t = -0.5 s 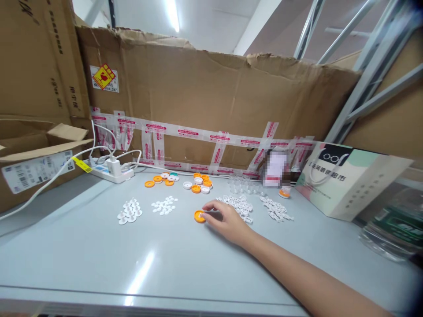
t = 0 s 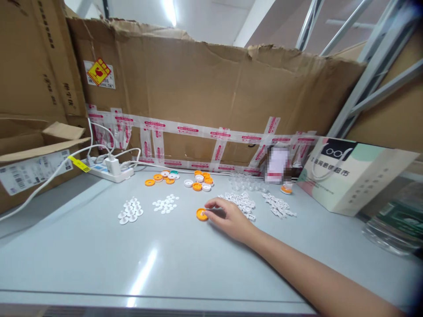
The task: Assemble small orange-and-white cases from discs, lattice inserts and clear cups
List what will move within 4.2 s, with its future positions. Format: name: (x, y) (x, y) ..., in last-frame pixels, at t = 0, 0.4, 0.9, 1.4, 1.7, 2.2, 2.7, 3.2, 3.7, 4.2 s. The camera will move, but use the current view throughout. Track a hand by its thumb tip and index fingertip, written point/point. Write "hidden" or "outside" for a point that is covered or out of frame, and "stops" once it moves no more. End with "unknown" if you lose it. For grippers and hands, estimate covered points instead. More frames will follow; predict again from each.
small white gear disc: hidden hidden hidden hidden (157, 209) (200, 208) (202, 211) (201, 212) stops
right hand: (207, 212)/(205, 209) (206, 219)/(205, 206) (208, 221)/(200, 207) (205, 219)/(200, 208) (205, 218)/(200, 210) (202, 219)/(205, 210) stops

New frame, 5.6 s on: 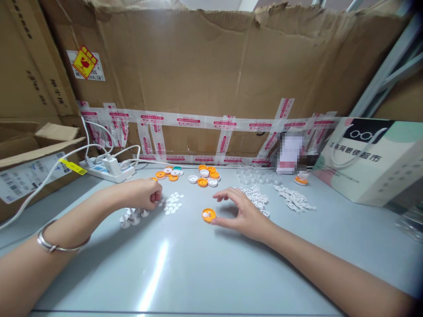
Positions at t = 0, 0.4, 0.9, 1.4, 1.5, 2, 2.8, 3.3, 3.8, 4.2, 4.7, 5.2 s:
small white gear disc: hidden hidden (161, 203) (187, 188) (205, 196) (213, 204) (217, 214) (221, 212) (215, 216) stops
left hand: (148, 203)/(156, 204) (151, 201)/(160, 203) (156, 203)/(159, 204) (181, 192)/(186, 190) (198, 199)/(204, 191) (207, 207)/(209, 203) (199, 230)/(212, 225) (200, 228)/(214, 223) (200, 230)/(216, 221) stops
right hand: (213, 222)/(213, 200) (213, 220)/(214, 200) (221, 197)/(219, 194) (219, 201)/(215, 196) (217, 204)/(211, 198) (219, 206)/(214, 206) (222, 214)/(218, 217) (227, 210)/(223, 213) (222, 214)/(217, 216) (219, 214)/(215, 216) (220, 216)/(216, 217) (220, 218)/(214, 218)

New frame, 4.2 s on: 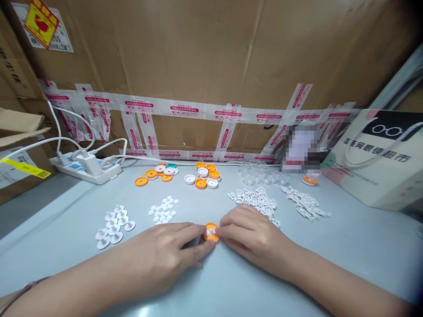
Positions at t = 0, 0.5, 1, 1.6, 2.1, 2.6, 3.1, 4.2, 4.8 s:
orange base disc: (211, 232) (211, 235) (212, 233) (212, 234) (213, 234) (213, 236) (216, 246) (220, 245) (220, 245)
white round case cover: (190, 180) (190, 180) (190, 180) (190, 180) (190, 180) (190, 180) (190, 180) (188, 178) (204, 196)
left hand: (199, 260)/(219, 245) (199, 262)/(217, 246) (199, 262)/(218, 246) (199, 262)/(219, 246) (199, 262)/(218, 248) (201, 263)/(221, 252) (200, 254)/(221, 244) (195, 188)/(192, 174) (205, 208)/(219, 189)
right hand: (224, 234)/(218, 235) (225, 237)/(218, 236) (224, 238)/(217, 237) (225, 240)/(217, 237) (225, 242)/(218, 242) (221, 249)/(219, 245) (240, 218)/(236, 221) (254, 198)/(254, 205) (249, 218)/(245, 219)

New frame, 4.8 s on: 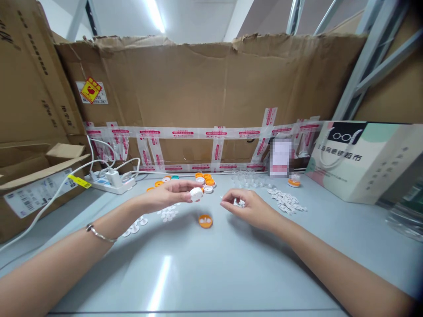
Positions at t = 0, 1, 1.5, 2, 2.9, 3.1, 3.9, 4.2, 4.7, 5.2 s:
white round case cover: (196, 194) (199, 206) (201, 214) (204, 219) (205, 221) (204, 220) (203, 219) stops
left hand: (193, 197)/(204, 187) (199, 206)/(206, 200) (205, 221)/(208, 210) (207, 228)/(211, 219) (208, 231)/(207, 220) (205, 230)/(209, 222) (202, 224)/(207, 221) (203, 223)/(207, 212) (195, 211)/(199, 203) (194, 210)/(200, 205)
right hand: (223, 204)/(223, 207) (218, 212)/(217, 212) (217, 212)/(216, 212) (211, 236)/(210, 219) (208, 231)/(207, 221) (208, 230)/(205, 221) (205, 229)/(203, 220) (229, 188)/(230, 188) (285, 196)/(287, 196) (279, 194)/(282, 193)

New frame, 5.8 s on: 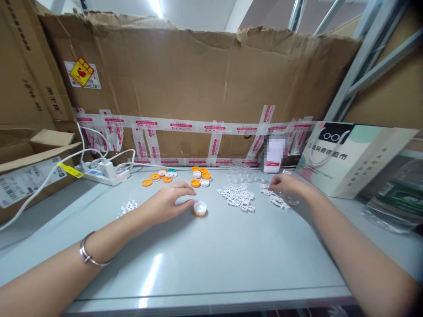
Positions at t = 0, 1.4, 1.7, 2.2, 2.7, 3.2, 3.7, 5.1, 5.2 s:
white lattice holder stem: (270, 188) (199, 186) (191, 180) (196, 187) (202, 194) (202, 194) (201, 194) (198, 198) (197, 200)
white lattice insert: hidden hidden hidden (246, 198) (214, 194) (204, 193) (203, 193) (200, 197) (199, 199)
left hand: (193, 201)/(199, 197) (199, 192)/(201, 185) (192, 184)/(194, 180) (197, 190)/(199, 187) (201, 200)/(205, 191) (199, 199)/(207, 191) (199, 199)/(207, 191) (201, 201)/(203, 200) (202, 202)/(204, 201)
right hand: (271, 188)/(272, 189) (199, 190)/(194, 193) (236, 180)/(238, 184) (246, 199)/(254, 201) (214, 193)/(223, 190) (206, 190)/(201, 188) (206, 192)/(204, 188) (202, 195)/(207, 190) (202, 196)/(207, 191)

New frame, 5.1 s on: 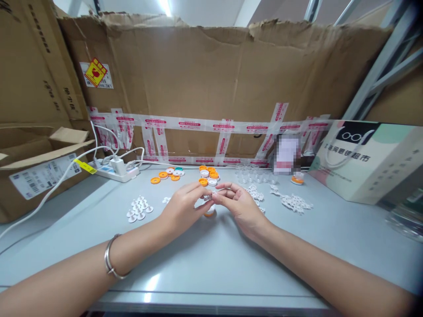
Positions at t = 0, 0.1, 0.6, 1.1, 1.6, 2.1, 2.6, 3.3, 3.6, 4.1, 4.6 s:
white lattice holder stem: (208, 198) (207, 200) (205, 184) (205, 186) (208, 188) (211, 192) (211, 198) (217, 207) (217, 208) (212, 159) (213, 165)
white lattice insert: (211, 196) (209, 199) (205, 181) (207, 183) (210, 186) (211, 190) (209, 199) (220, 205) (219, 208) (216, 154) (217, 163)
white lattice insert: hidden hidden hidden hidden (240, 191) (224, 190) (216, 196) (211, 204) (210, 202) (208, 162) (215, 167)
left hand: (212, 201)/(214, 200) (213, 202)/(214, 201) (203, 185)/(209, 185) (205, 188)/(210, 187) (207, 191)/(212, 189) (212, 197)/(213, 192) (213, 204)/(218, 196) (213, 212)/(226, 196) (214, 208)/(215, 201) (204, 162)/(207, 152) (206, 172)/(220, 157)
right hand: (213, 195)/(217, 189) (213, 195)/(218, 191) (229, 175)/(226, 179) (247, 189)/(247, 189) (239, 191)/(240, 192) (225, 189)/(230, 187) (218, 196)/(211, 198) (222, 209)/(217, 211) (222, 206)/(214, 210) (223, 149)/(215, 155) (224, 160)/(215, 158)

